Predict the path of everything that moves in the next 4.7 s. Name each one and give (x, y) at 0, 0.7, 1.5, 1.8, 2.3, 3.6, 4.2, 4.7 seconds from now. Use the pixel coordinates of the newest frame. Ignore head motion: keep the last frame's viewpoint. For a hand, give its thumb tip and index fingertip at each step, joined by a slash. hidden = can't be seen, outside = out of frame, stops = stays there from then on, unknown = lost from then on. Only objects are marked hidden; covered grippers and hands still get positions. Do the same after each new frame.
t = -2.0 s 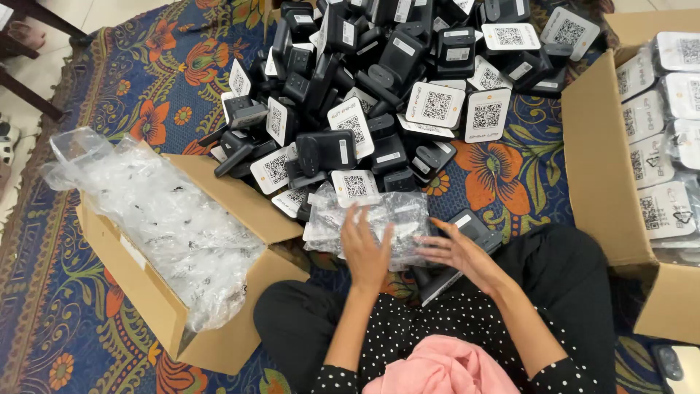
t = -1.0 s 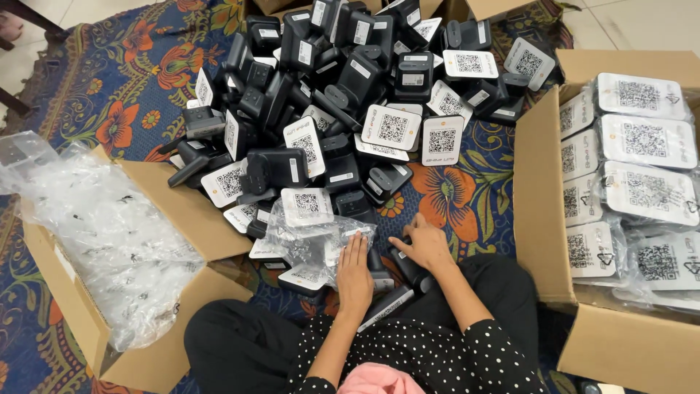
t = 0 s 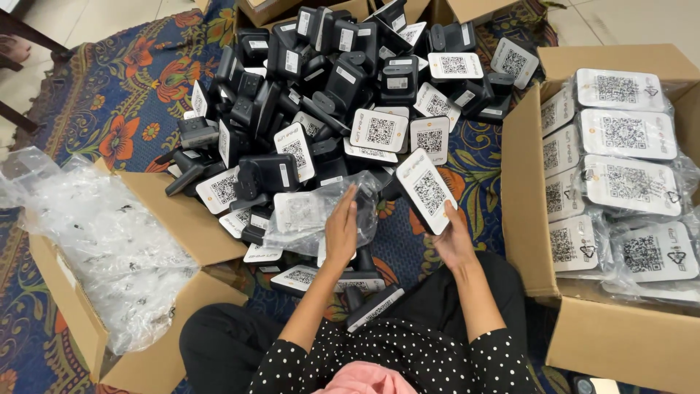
black QR code stand device: (425, 192) (417, 208) (391, 228) (389, 198) (387, 197) (395, 268) (387, 266) (383, 262)
clear plastic bag: (323, 216) (337, 215) (328, 210) (359, 178) (391, 201) (396, 260) (389, 259) (383, 256)
left hand: (352, 202)/(354, 185) (363, 201)/(369, 186) (367, 207)/(377, 175) (404, 233)/(416, 203) (430, 269)/(457, 243) (406, 216)/(406, 214) (384, 221)/(386, 232) (382, 229)/(381, 229)
right hand: (449, 202)/(430, 196) (443, 218)/(419, 206) (405, 224)/(396, 222) (417, 215)/(406, 209) (425, 228)/(413, 218) (411, 221)/(414, 227) (403, 225)/(403, 228) (382, 260)/(383, 229)

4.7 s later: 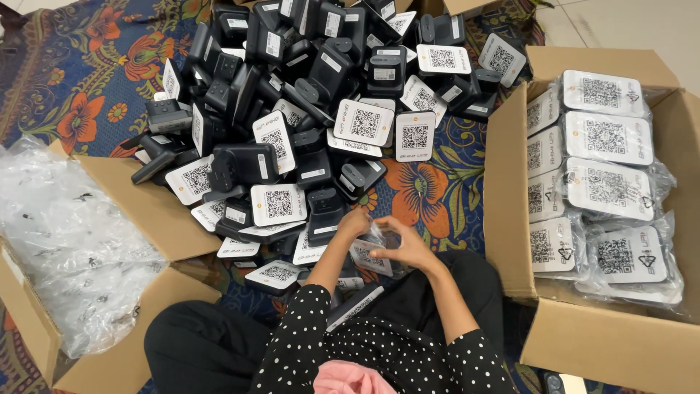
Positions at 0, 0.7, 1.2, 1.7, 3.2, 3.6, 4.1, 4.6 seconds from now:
black QR code stand device: (372, 256) (375, 253) (397, 220) (634, 225) (626, 233) hidden hidden hidden
clear plastic bag: (373, 251) (375, 250) (399, 216) (634, 225) (626, 233) hidden hidden hidden
left hand: (370, 223)/(368, 222) (379, 230)/(364, 221) (362, 203)/(375, 205) (575, 202)/(551, 194) (413, 208)/(406, 184) (180, 230)/(161, 216) (115, 250)/(120, 248) (131, 256)/(106, 253)
right hand: (372, 255)/(373, 224) (375, 240)/(385, 220) (419, 220)/(428, 205) (681, 230)/(685, 223) (423, 229)/(428, 212) (247, 277)/(242, 260) (157, 276)/(138, 254) (154, 290)/(140, 272)

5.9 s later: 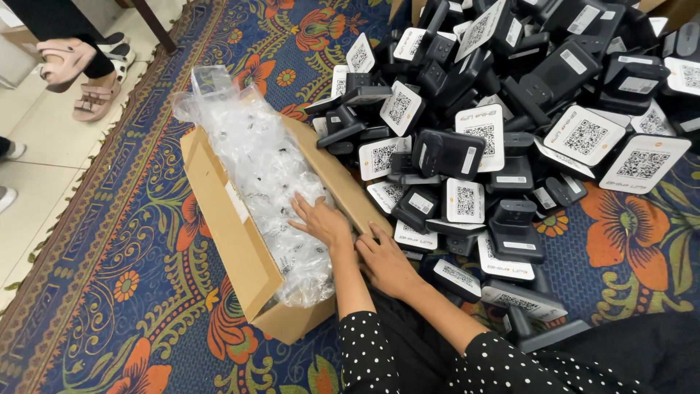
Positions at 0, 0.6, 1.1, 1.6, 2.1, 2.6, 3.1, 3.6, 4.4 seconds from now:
clear plastic bag: (306, 202) (322, 185) (479, 220) (474, 254) (474, 250) (466, 251) (464, 262) (474, 258) (480, 216)
left hand: (326, 207)/(321, 196) (344, 203)/(342, 191) (439, 224)/(440, 209) (414, 217)/(417, 220) (406, 213)/(411, 210) (414, 215)/(403, 218) (432, 220)/(433, 239) (438, 224)/(449, 207) (431, 221)/(431, 193)
right hand: (362, 268)/(357, 247) (370, 272)/(363, 247) (471, 268)/(499, 240) (541, 258)/(540, 262) (560, 257)/(545, 258) (522, 259)/(520, 252) (497, 270)/(499, 264) (517, 261)/(500, 243) (516, 205)/(536, 157)

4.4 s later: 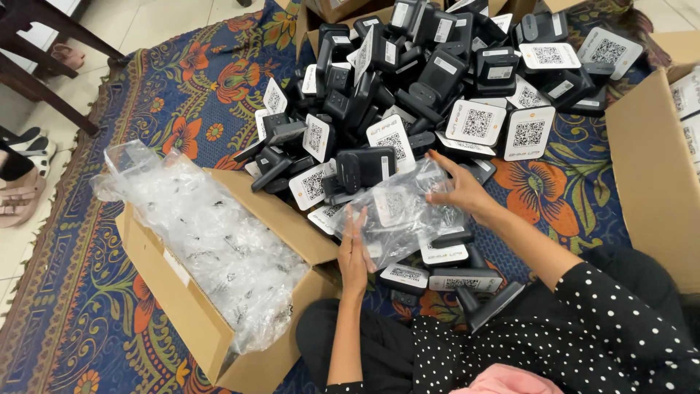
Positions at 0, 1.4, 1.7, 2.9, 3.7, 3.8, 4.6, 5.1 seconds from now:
black QR code stand device: (450, 222) (453, 223) (497, 231) (603, 228) (597, 215) (599, 216) (571, 216) (516, 238)
clear plastic bag: (399, 213) (421, 201) (469, 216) (553, 176) (554, 171) (562, 169) (522, 192) (519, 240)
left hand: (357, 231)/(352, 206) (375, 228)/(386, 207) (427, 221)/(440, 214) (534, 215)/(563, 176) (558, 242)/(592, 210) (549, 232)/(574, 198) (580, 277)/(597, 260) (577, 303)/(584, 292)
right hand: (425, 196)/(431, 150) (460, 240)/(434, 230) (499, 239)/(498, 218) (631, 231)/(616, 226) (629, 230)/(607, 223) (633, 228)/(610, 223) (595, 238)/(580, 232) (545, 239)/(529, 236)

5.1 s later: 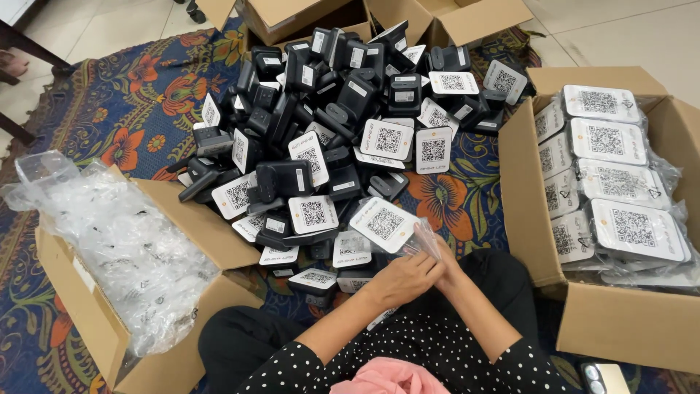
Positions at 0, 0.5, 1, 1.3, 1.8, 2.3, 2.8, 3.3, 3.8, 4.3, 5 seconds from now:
black QR code stand device: (385, 224) (427, 260) (421, 240) (425, 233) (417, 249) (410, 248) (406, 257) (411, 256) (408, 189) (520, 125) (606, 75)
clear plastic bag: (394, 228) (428, 250) (423, 238) (426, 230) (418, 243) (413, 239) (406, 249) (411, 253) (414, 190) (520, 129) (606, 75)
left hand: (429, 278)/(433, 268) (442, 232)/(441, 228) (399, 230)/(396, 226) (400, 225)/(399, 228) (413, 217)/(413, 216) (402, 228)/(406, 212) (402, 221)/(394, 218) (417, 239)/(404, 236) (374, 192)/(388, 195) (510, 85)/(504, 98) (597, 78)/(600, 48)
right hand: (419, 228)/(410, 227) (428, 218)/(423, 208) (430, 227)/(428, 212) (439, 216)/(436, 211) (423, 226)/(418, 215) (430, 245)/(435, 213) (402, 246)/(406, 217) (405, 247)/(422, 209) (446, 207)/(460, 186) (549, 123)/(575, 89) (610, 83)/(599, 87)

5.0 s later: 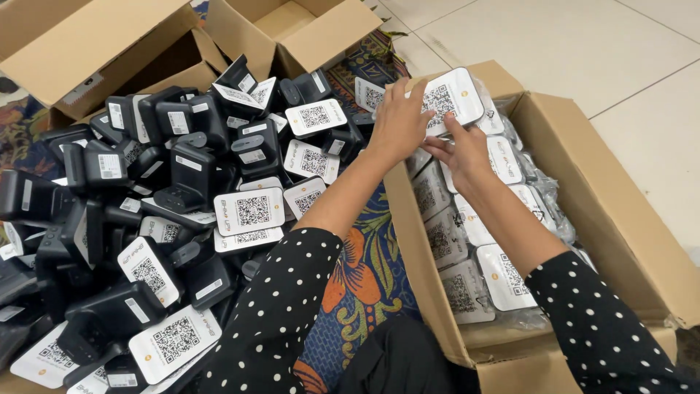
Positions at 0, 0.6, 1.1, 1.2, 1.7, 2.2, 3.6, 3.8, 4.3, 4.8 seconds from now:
black QR code stand device: (443, 103) (428, 110) (419, 117) (395, 120) stops
clear plastic bag: (443, 103) (428, 110) (419, 117) (395, 120) stops
clear plastic bag: hidden hidden hidden hidden hidden outside outside outside (136, 387) (141, 368)
left hand: (432, 114)/(423, 80) (416, 146)/(428, 114) (389, 178)/(394, 154) (359, 218)/(371, 195) outside outside outside/(104, 388) outside/(116, 369) outside/(127, 374) outside/(101, 377)
right hand: (447, 116)/(439, 119) (427, 139)/(440, 118) (398, 157)/(418, 130) (379, 188)/(390, 157) (101, 387)/(73, 361) outside (140, 380)/(157, 386) (154, 332)/(158, 344) (166, 337)/(167, 345) (159, 348)/(155, 338)

